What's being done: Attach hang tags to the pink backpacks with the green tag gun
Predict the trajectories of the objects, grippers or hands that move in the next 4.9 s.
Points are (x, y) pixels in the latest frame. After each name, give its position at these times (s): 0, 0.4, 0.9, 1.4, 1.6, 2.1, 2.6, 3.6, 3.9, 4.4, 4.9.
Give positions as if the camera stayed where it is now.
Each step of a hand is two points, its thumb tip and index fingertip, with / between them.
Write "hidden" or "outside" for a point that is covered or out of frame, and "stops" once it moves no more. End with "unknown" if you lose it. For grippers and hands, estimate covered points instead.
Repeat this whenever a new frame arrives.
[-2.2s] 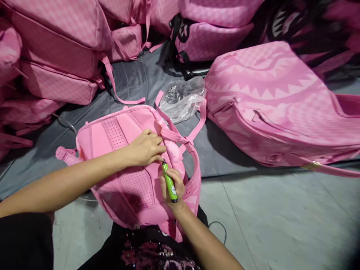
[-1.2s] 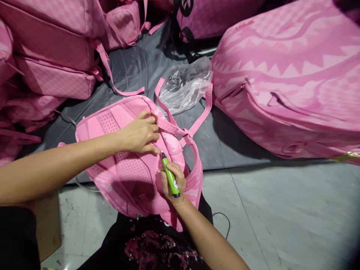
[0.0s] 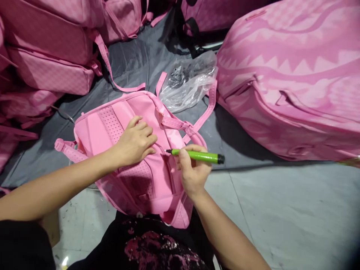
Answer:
green pen-shaped tag gun: (197, 156) (196, 159) (189, 156) (189, 146) (188, 149) (188, 153) (194, 155) hidden (181, 209) (162, 192) (170, 182)
pink camo backpack: (135, 156) (130, 151) (126, 150) (125, 149) (124, 148) (124, 150) (126, 152) (103, 237) (150, 208) (147, 198) (155, 184)
left hand: (160, 150)/(152, 144) (160, 149)/(157, 152) (160, 150)/(157, 152) (158, 149)/(157, 153) (157, 148)/(156, 152) (158, 149)/(156, 153) (158, 149)/(157, 153) (143, 254)/(124, 233) (138, 182)/(134, 180) (140, 152)/(148, 123) (146, 155)/(160, 121)
right hand: (179, 152)/(182, 151) (178, 154)/(179, 154) (172, 152)/(174, 151) (171, 143)/(172, 151) (171, 146)/(174, 149) (171, 150)/(174, 150) (173, 151)/(176, 150) unknown

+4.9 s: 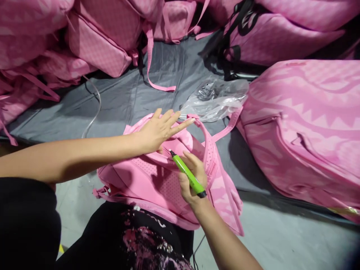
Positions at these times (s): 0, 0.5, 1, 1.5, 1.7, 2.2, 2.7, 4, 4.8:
green pen-shaped tag gun: (188, 174) (180, 158) (183, 161) (179, 158) (176, 155) (174, 157) (175, 156) (175, 157) (162, 149)
pink camo backpack: (166, 174) (163, 171) (164, 170) (163, 170) (162, 169) (164, 170) (164, 171) (170, 180) (169, 178)
left hand: (162, 148)/(191, 121) (168, 139)/(185, 117) (169, 135)/(182, 119) (167, 134)/(181, 119) (166, 134)/(181, 121) (167, 131)/(179, 121) (166, 132)/(180, 121) (152, 130)/(178, 119) (146, 131)/(168, 112)
right hand: (177, 172)/(183, 153) (172, 159)/(169, 155) (176, 158)/(172, 151) (172, 155)/(168, 148) (169, 154)/(167, 148) (166, 152)/(166, 147) (166, 150)/(167, 148) (169, 153)/(167, 149) (155, 147)/(156, 142)

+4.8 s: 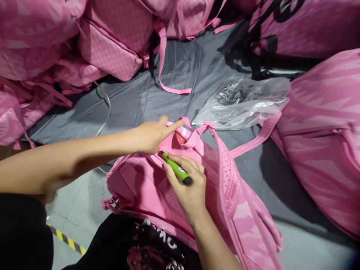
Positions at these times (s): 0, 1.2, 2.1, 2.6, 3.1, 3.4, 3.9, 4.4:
green pen-shaped tag gun: (176, 168) (172, 163) (170, 162) (335, 185) (246, 109) (243, 124) (228, 139) (237, 138)
pink camo backpack: (183, 195) (179, 191) (176, 192) (166, 186) (172, 181) (174, 182) (194, 168) (194, 168)
clear plastic bag of tags: (241, 101) (241, 101) (241, 101) (241, 101) (232, 100) (233, 111) (229, 116) (264, 89)
left hand: (157, 143)/(184, 122) (155, 144)/(183, 122) (156, 143)/(183, 121) (155, 138)/(181, 121) (154, 139)/(180, 121) (155, 139)/(180, 121) (240, 77)/(235, 75) (287, 12)/(269, 22)
right hand: (168, 165)/(169, 158) (165, 159)/(165, 154) (164, 159)/(165, 154) (292, 161)/(281, 142) (241, 125)/(228, 111) (241, 130)/(241, 126) (231, 137)/(230, 132) unknown

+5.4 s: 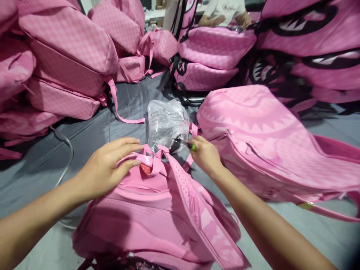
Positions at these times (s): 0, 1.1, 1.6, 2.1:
green pen-shaped tag gun: (192, 146) (162, 190) (144, 193) (118, 185)
pink camo backpack: (155, 214) (155, 219) (153, 217) (147, 219)
black hang tag: (177, 144) (143, 182) hidden hidden
left hand: (136, 160)/(144, 150) (115, 200)/(108, 178) (113, 197)/(100, 178) (111, 195)/(100, 174)
right hand: (188, 148)/(186, 149) (166, 185)/(150, 180) (149, 188)/(145, 194) (113, 191)/(117, 187)

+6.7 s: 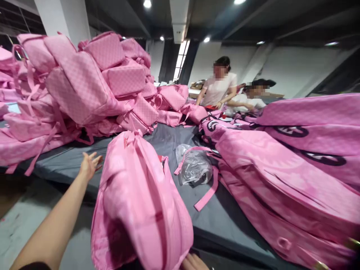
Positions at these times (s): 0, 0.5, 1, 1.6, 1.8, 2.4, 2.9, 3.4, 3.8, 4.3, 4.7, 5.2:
green pen-shaped tag gun: hidden outside (202, 236) (190, 240) (189, 240) (218, 214) (210, 197) (204, 199) (203, 199) (202, 199) (204, 200) (210, 206)
pink camo backpack: (141, 206) (153, 208) (151, 198) (156, 199) (157, 198) (158, 192) (157, 182) (155, 180) (153, 180) (154, 179) (155, 178) (156, 182)
left hand: (89, 152)/(101, 153) (130, 148)/(129, 151) unknown
right hand: (183, 262)/(177, 260) outside (195, 233)/(198, 232) (193, 238)/(195, 234) (189, 237)/(195, 234) (217, 202)/(200, 205) (200, 188)/(197, 191) (192, 189)/(191, 193) (191, 190)/(190, 194) (192, 190)/(191, 193) (193, 192)/(192, 194) (196, 197)/(195, 198)

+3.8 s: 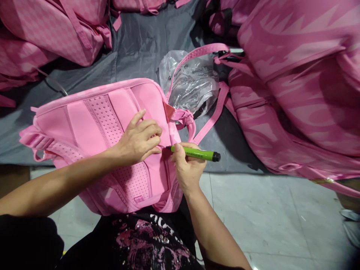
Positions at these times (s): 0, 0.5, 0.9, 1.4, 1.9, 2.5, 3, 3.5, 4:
green pen-shaped tag gun: (194, 153) (192, 154) (195, 156) (203, 169) hidden (176, 239) (178, 207) (186, 188) (183, 173)
pink camo backpack: (110, 148) (109, 147) (107, 148) (106, 160) hidden (144, 232) (160, 199) (160, 190) (156, 182)
left hand: (163, 149)/(154, 145) (161, 148)/(153, 144) (162, 151)/(153, 148) (155, 152)/(149, 154) unknown
right hand: (175, 144)/(174, 147) (176, 145)/(175, 147) (177, 148)/(176, 150) (181, 159)/(180, 159) unknown

